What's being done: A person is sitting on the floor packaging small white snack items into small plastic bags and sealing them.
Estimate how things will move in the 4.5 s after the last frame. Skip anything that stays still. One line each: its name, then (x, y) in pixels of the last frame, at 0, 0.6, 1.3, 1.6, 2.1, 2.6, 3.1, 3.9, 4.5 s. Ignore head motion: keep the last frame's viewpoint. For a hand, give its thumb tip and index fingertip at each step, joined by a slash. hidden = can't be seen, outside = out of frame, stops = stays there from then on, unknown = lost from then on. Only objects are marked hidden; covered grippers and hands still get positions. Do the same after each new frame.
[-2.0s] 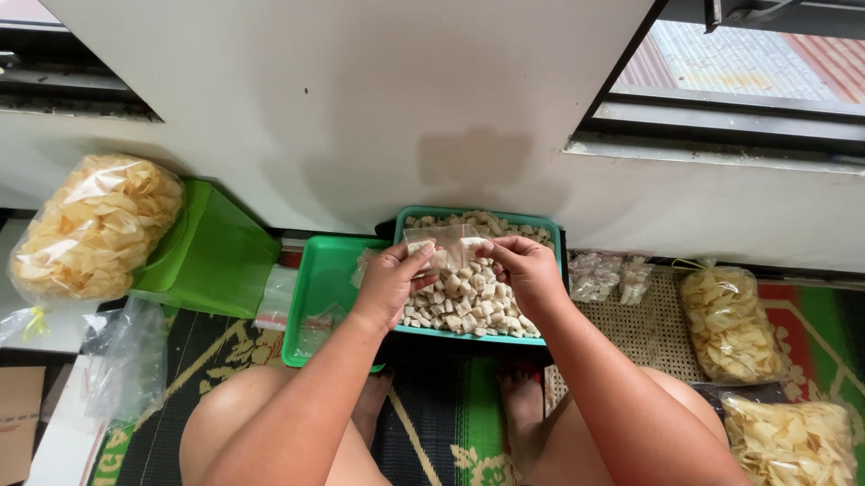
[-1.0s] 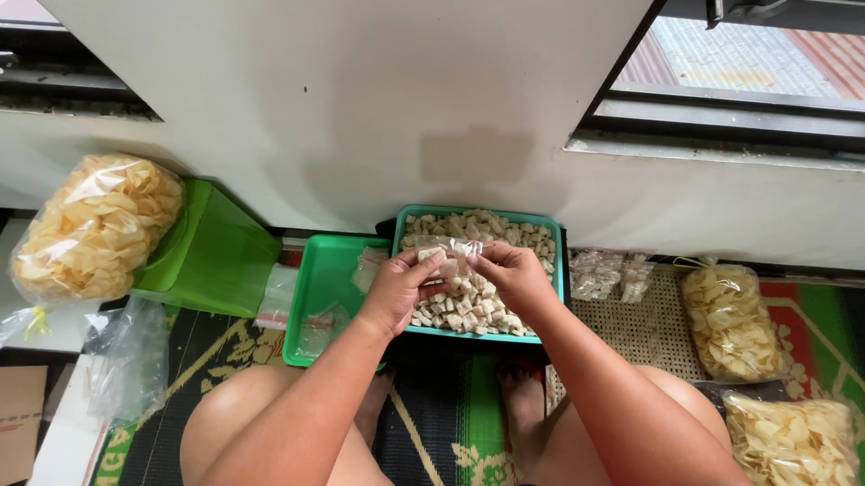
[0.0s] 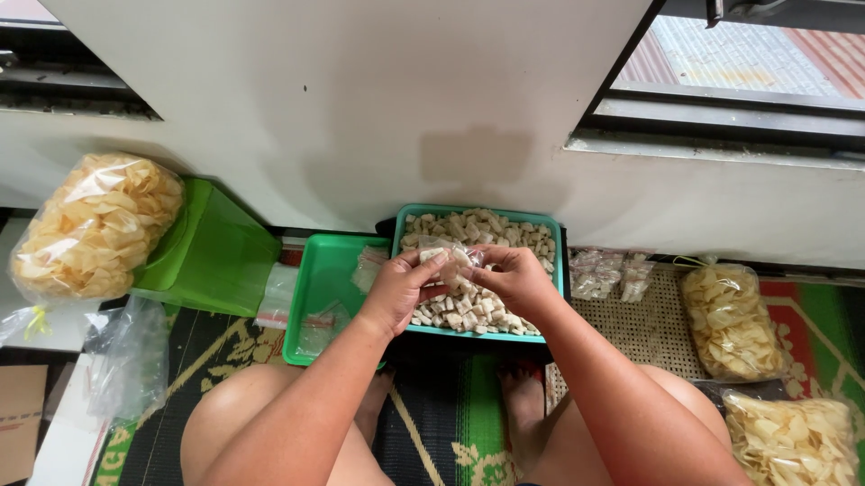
right hand: (457, 271)/(460, 267) (469, 263)/(465, 250) (470, 264)/(473, 257) (473, 259)/(471, 259) (468, 263)/(470, 261) (465, 261)/(467, 256) (461, 269)/(466, 262) (460, 268)/(459, 261) (464, 269)/(459, 260)

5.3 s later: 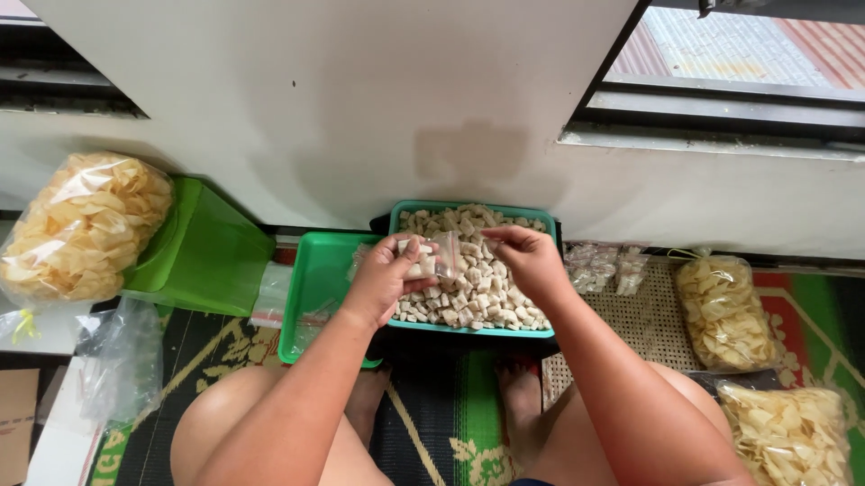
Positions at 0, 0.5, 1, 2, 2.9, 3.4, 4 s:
small clear zip bag of white snacks: (427, 257) (423, 255) (419, 256) (430, 261) (448, 298) stops
left hand: (417, 238)/(421, 239) (410, 235)/(413, 235) (406, 235)/(412, 234) (419, 244)/(425, 243) (457, 272)/(459, 272) (461, 272)/(462, 276) (457, 265)/(459, 276)
right hand: (490, 251)/(482, 235) (499, 271)/(497, 264) (501, 287)/(499, 279) (466, 264)/(471, 247) (462, 283)/(461, 267) (461, 282)/(458, 271) (464, 279)/(455, 271)

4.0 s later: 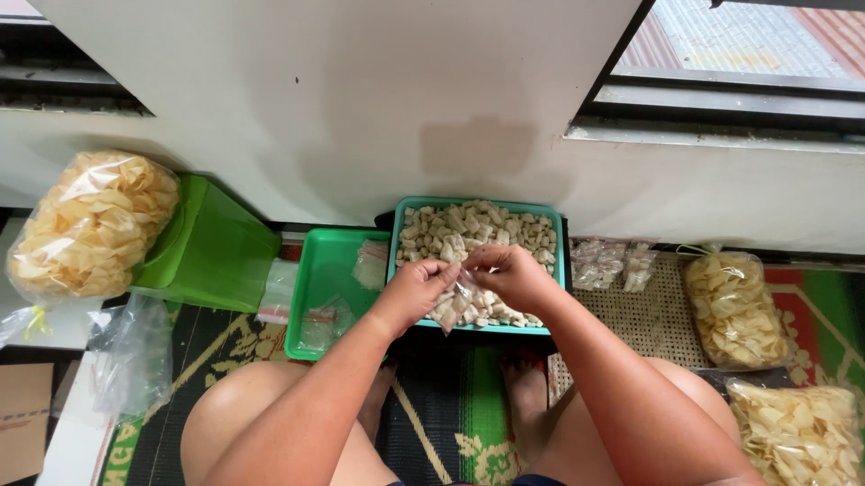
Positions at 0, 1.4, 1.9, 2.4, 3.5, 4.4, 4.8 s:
small clear zip bag of white snacks: (450, 301) (419, 274) (418, 274) (422, 273) (440, 278) (440, 295) (441, 292)
left hand: (462, 262)/(465, 273) (418, 246)/(419, 249) (418, 245)/(419, 250) (421, 243)/(423, 247) (443, 260)/(443, 258) (457, 278)/(454, 271) (449, 261)/(446, 261)
right hand: (469, 276)/(460, 268) (487, 255)/(485, 242) (474, 250)/(471, 243) (462, 262)/(464, 255) (475, 257)/(472, 254) (463, 284)/(460, 280) (467, 279)/(463, 273)

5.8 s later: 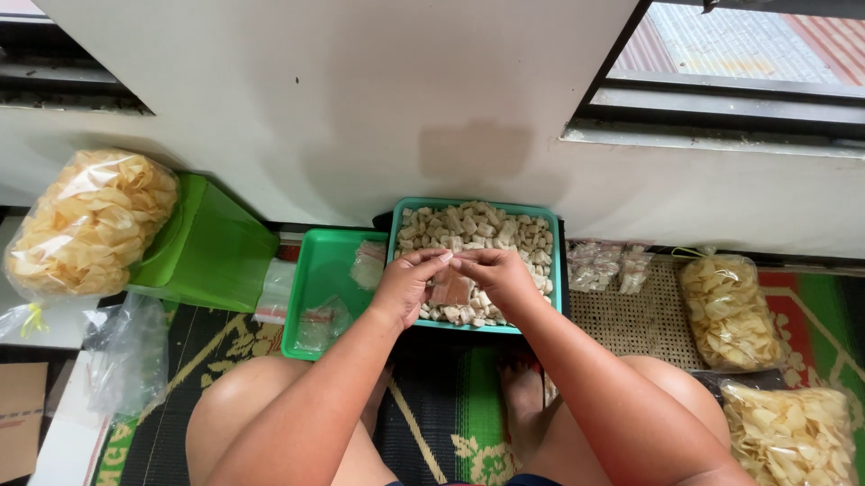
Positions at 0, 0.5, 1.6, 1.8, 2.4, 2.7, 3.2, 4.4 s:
small clear zip bag of white snacks: (450, 282) (454, 281) (723, 284) (712, 351) (612, 317) (604, 296) (601, 287) (602, 283)
left hand: (453, 257)/(448, 250) (454, 258)/(451, 252) (435, 290)/(437, 281) (421, 324)/(419, 300) (362, 344)/(363, 331) (357, 343)/(356, 333) stops
right hand: (444, 262)/(449, 255) (461, 257)/(464, 255) (770, 274)/(771, 272) (748, 346)/(750, 342) (633, 309)/(628, 306) (631, 292)/(618, 286) (622, 277)/(613, 269) (600, 299)/(626, 273)

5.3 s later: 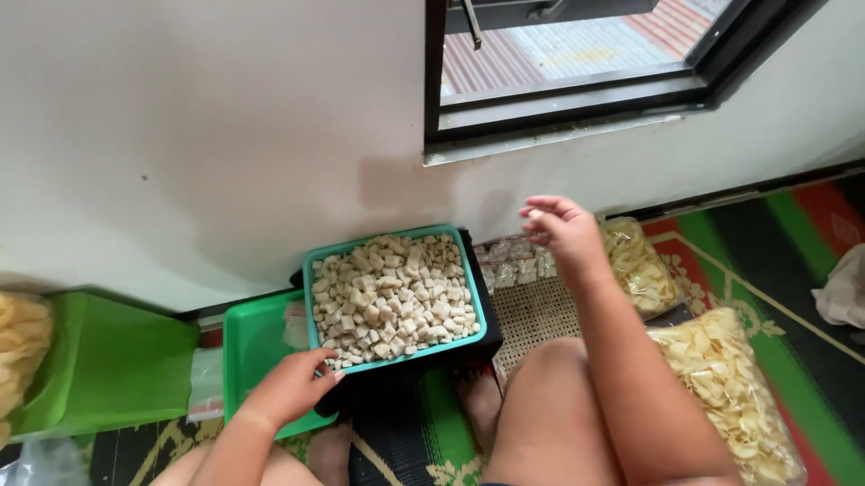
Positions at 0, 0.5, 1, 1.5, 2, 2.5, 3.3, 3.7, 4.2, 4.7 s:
left hand: (342, 373)/(339, 357) (286, 332)/(285, 336) (266, 332)/(270, 337) (295, 328)/(291, 321) (299, 327)/(292, 322) (298, 326)/(291, 319) (295, 327)/(291, 319) (297, 328)/(296, 322) (298, 330)/(299, 327) (293, 326)/(290, 331)
right hand: (532, 217)/(526, 205) (430, 329)/(425, 320) (400, 330)/(398, 321) (377, 331)/(373, 328) (371, 330)/(371, 328) (370, 329)/(370, 328) (375, 330)/(376, 329) stops

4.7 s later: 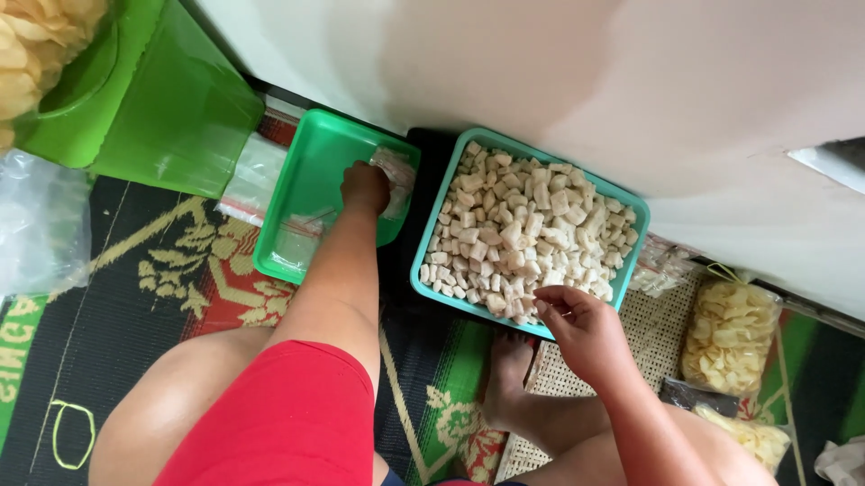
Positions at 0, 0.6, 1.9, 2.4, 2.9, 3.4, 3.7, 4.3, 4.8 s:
small empty clear zip bag: (385, 173) (388, 180) (590, 330) (582, 346) (562, 348) (542, 355) (536, 367) (529, 366) (546, 355)
left hand: (384, 182)/(374, 182) (377, 163)/(378, 162) (595, 318)/(584, 302) (609, 329)/(591, 300) (576, 336)/(563, 309) (563, 340)/(554, 320) (554, 358)/(550, 335) (527, 358)/(532, 350) (520, 360)/(548, 306)
right hand: (541, 301)/(534, 294) (569, 319)/(563, 306) (675, 328)/(666, 307) (637, 342)/(638, 321) (622, 359)/(618, 348) (609, 370)/(595, 358) (604, 381)/(578, 370) (587, 403)/(549, 347) (586, 414)/(549, 327)

